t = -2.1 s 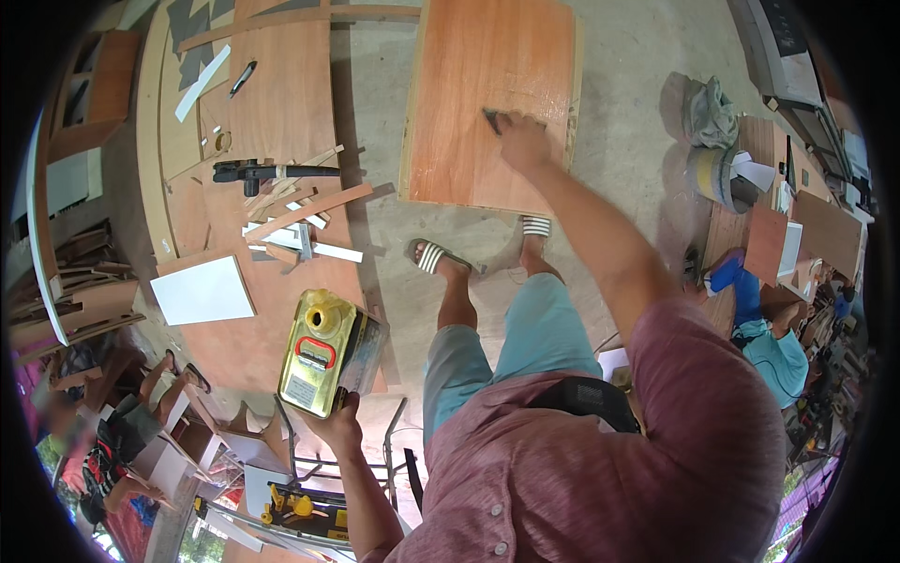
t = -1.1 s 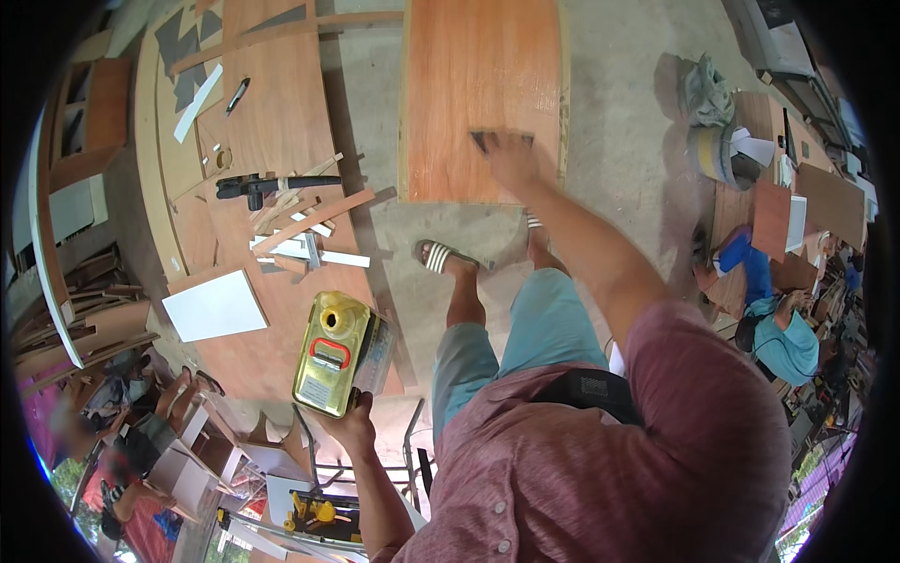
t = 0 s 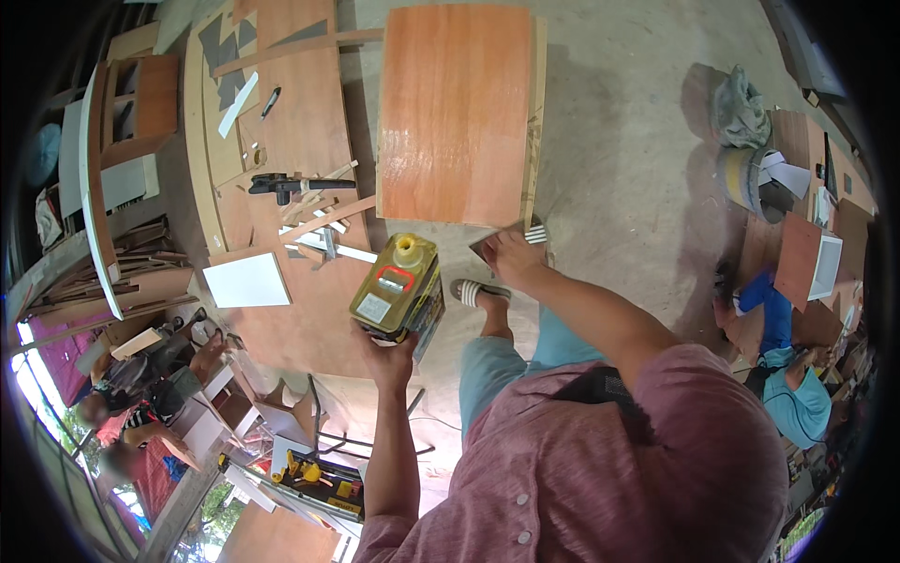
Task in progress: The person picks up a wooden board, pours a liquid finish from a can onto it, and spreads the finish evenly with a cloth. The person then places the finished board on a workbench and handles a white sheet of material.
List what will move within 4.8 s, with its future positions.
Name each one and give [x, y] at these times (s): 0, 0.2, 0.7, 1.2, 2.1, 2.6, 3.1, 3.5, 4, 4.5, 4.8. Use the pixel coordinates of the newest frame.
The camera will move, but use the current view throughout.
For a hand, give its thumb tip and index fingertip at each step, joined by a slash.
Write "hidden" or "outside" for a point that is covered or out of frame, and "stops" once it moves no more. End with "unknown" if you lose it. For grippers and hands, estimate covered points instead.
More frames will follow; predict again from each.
gold and black adhesive can: [399, 289] [420, 266] [429, 242] [438, 210] [442, 190] [441, 192] [443, 177] [358, 266] [334, 325] [339, 328] [343, 329]
flat dark glue spreader: [488, 246] [519, 208] [515, 172] [515, 144] [521, 134] [519, 133] [517, 139] [510, 128] [511, 139] [512, 122] [491, 189]
left hand: [410, 332]/[364, 306] [424, 304]/[375, 273] [441, 243]/[407, 192] [447, 211]/[414, 157] [449, 197]/[419, 130] [445, 192]/[418, 137] [433, 207]/[394, 151] [376, 314]/[326, 292] [347, 360]/[323, 348] [357, 368]/[325, 355] [359, 371]/[329, 356]
right hand: [497, 252]/[494, 239] [537, 223]/[524, 206] [537, 190]/[516, 170] [531, 161]/[514, 145] [533, 152]/[516, 137] [529, 151]/[513, 136] [521, 154]/[505, 141] [528, 140]/[520, 129] [520, 155]/[516, 142] [519, 142]/[517, 129] [499, 198]/[495, 181]

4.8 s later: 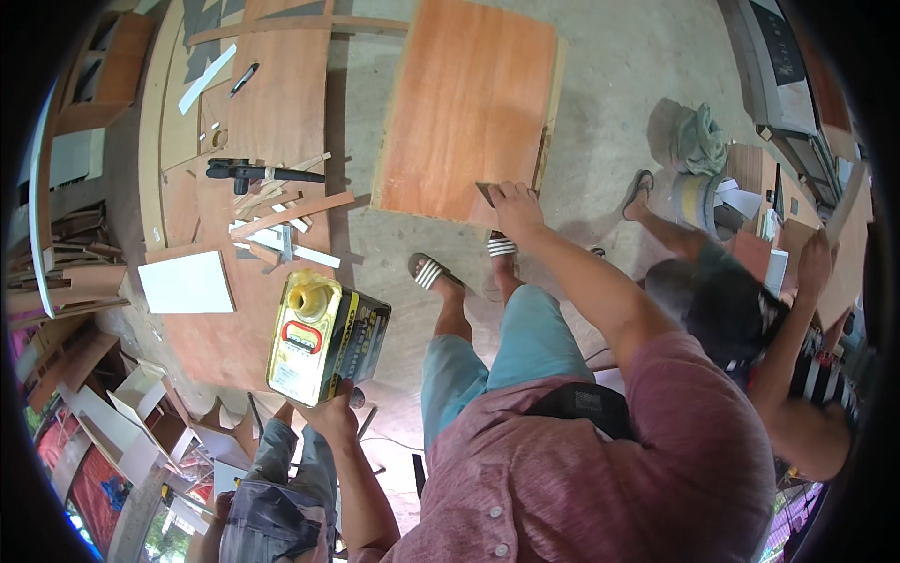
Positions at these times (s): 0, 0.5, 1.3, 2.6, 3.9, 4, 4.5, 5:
gold and black adhesive can: [325, 338] [323, 338] [352, 357] [382, 379] [378, 393] [378, 387] [377, 372] [382, 364]
flat dark glue spreader: [494, 193] [489, 218] [517, 111] [539, 138] [486, 94] [500, 145] [552, 180] [542, 143]
left hand: [347, 388]/[307, 371] [346, 384]/[301, 369] [373, 400]/[334, 386] [413, 422]/[356, 411] [405, 429]/[364, 422] [404, 426]/[359, 417] [400, 418]/[348, 397] [399, 410]/[359, 390]
right hand: [502, 203]/[498, 186] [482, 236]/[479, 215] [536, 121]/[521, 109] [571, 152]/[540, 134] [498, 107]/[495, 98] [493, 159]/[491, 147] [554, 186]/[553, 169] [548, 143]/[547, 136]

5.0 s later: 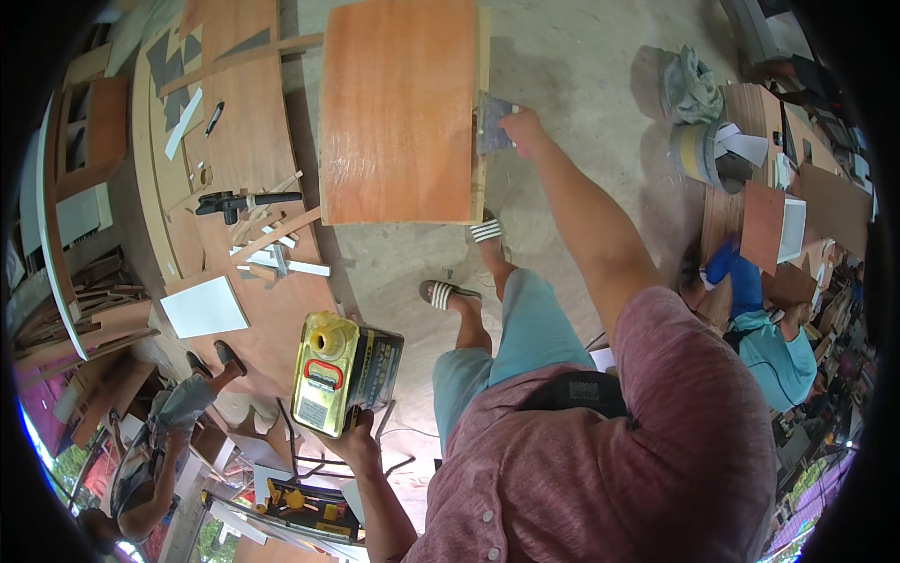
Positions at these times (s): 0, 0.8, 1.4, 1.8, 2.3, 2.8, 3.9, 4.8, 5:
gold and black adhesive can: [345, 372] [333, 382] [304, 424] [316, 389] [394, 373] [685, 361] [687, 35] hidden hidden
flat dark glue spreader: [495, 124] [480, 200] [429, 273] [654, 224] [664, 325] [796, 394] [814, 108] hidden hidden
left hand: [362, 413]/[327, 396] [347, 423]/[325, 409] [335, 458]/[286, 447] [346, 429]/[289, 410] [406, 416]/[340, 381] [621, 416]/[593, 367] [693, 100]/[627, 7] unknown
right hand: [500, 122]/[499, 115] [484, 202]/[480, 194] [444, 272]/[428, 254] [674, 239]/[662, 213] [675, 354]/[685, 320] [786, 387]/[802, 413] [828, 129]/[822, 110] unknown

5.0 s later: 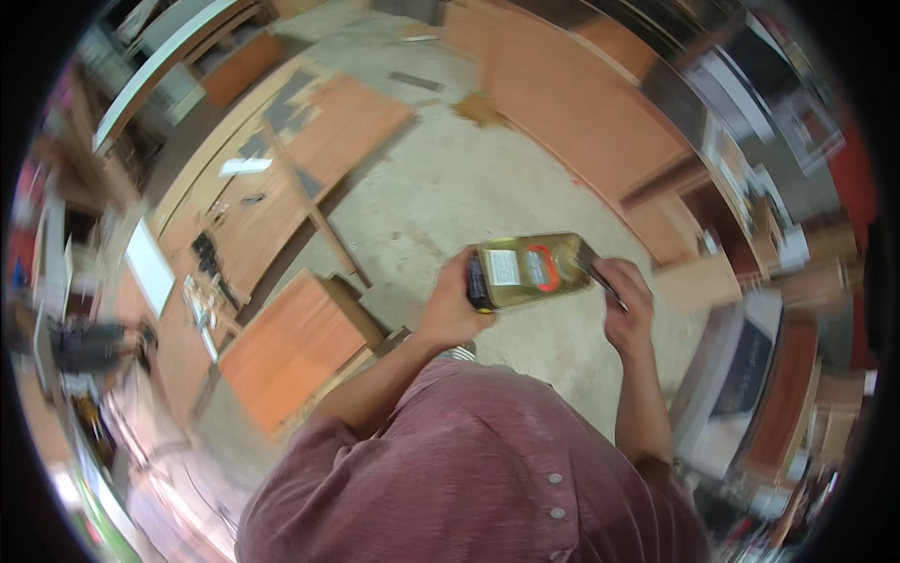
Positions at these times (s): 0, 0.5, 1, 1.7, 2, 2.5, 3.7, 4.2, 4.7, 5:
gold and black adhesive can: [532, 270] [472, 157] [382, 100] [335, 179] [347, 257] [423, 294] [416, 279] [383, 277] [304, 205] [304, 142]
flat dark glue spreader: [599, 274] [590, 129] [528, 40] [320, 52] [266, 142] [283, 255] [296, 270] [333, 153] [369, 82] [399, 79]
left hand: [494, 312]/[476, 250] [464, 205]/[432, 161] [394, 136]/[350, 120] [371, 191]/[326, 224] [391, 251]/[369, 300] [449, 267]/[453, 313] [441, 254]/[443, 292] [416, 261]/[410, 303] [339, 216]/[305, 244] [325, 154]/[293, 167]
right hand: [609, 287]/[601, 264] [609, 149]/[593, 127] [539, 42]/[536, 36] [335, 44]/[318, 51] [274, 127]/[260, 141] [294, 239]/[293, 258] [313, 252]/[310, 269] [347, 151]/[347, 161] [378, 75]/[371, 80] [405, 76]/[402, 76]

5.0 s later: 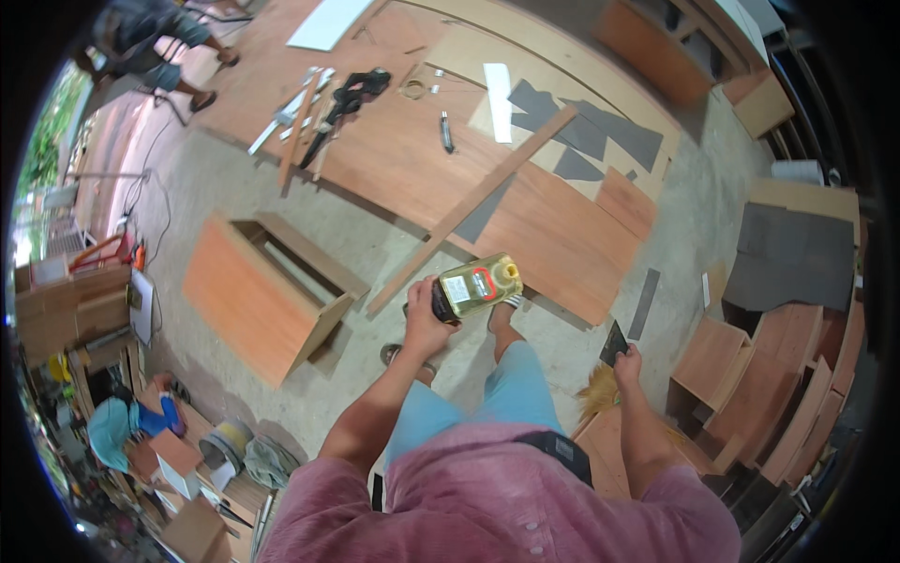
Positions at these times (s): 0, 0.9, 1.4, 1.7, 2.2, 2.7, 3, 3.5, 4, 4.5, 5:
gold and black adhesive can: [477, 287] [541, 198] [538, 204] stops
flat dark glue spreader: [615, 343] [601, 296] [536, 212] [534, 207] [547, 213] [547, 213] [547, 213] [547, 213] [547, 213] hidden hidden
left hand: [459, 327]/[434, 277] [541, 221]/[509, 201] [476, 303]/[457, 282] [417, 407]/[393, 392] [366, 392]/[361, 401] [392, 330]/[395, 311] [466, 375]/[458, 365] [459, 409]/[466, 401] [606, 437]/[598, 422] [692, 435]/[681, 427] [700, 431]/[696, 437]
right hand: [618, 353]/[620, 344] [607, 303]/[610, 293] [553, 211]/[551, 198] [556, 212]/[554, 193] [578, 450]/[584, 444] [492, 502]/[491, 502] [490, 509]/[485, 508] [439, 521]/[439, 521] [499, 552]/[497, 551] outside outside

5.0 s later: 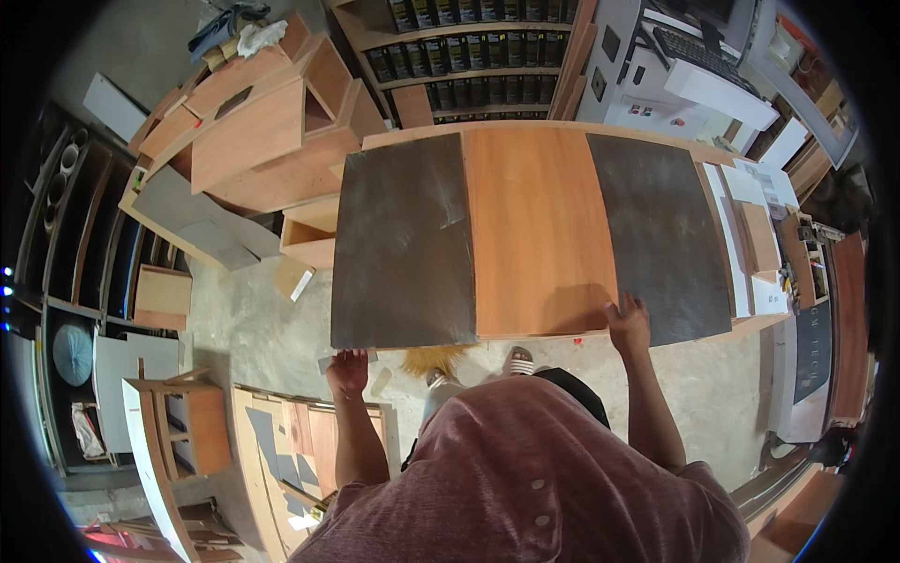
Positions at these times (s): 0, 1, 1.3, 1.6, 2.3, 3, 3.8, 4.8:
dark laminate sheet: [404, 242] [345, 237] [311, 234] [274, 232] [168, 296] [205, 435] [167, 360] [211, 182]
orange plywood board: [541, 232] [537, 230] [537, 232] [502, 237] [467, 241] [442, 240] [435, 245] [197, 411]
left hand: [331, 352]/[341, 339] [259, 293]/[267, 286] [208, 262]/[213, 259] [161, 232]/[168, 228] [53, 266]/[63, 262] [96, 432]/[102, 437] [102, 351]/[108, 352] unknown
right hand: [609, 305]/[625, 293] [614, 288]/[629, 296] [608, 286]/[622, 300] [559, 317]/[575, 329] [569, 219]/[593, 193] [496, 160]/[518, 139] [380, 359]/[378, 331] unknown

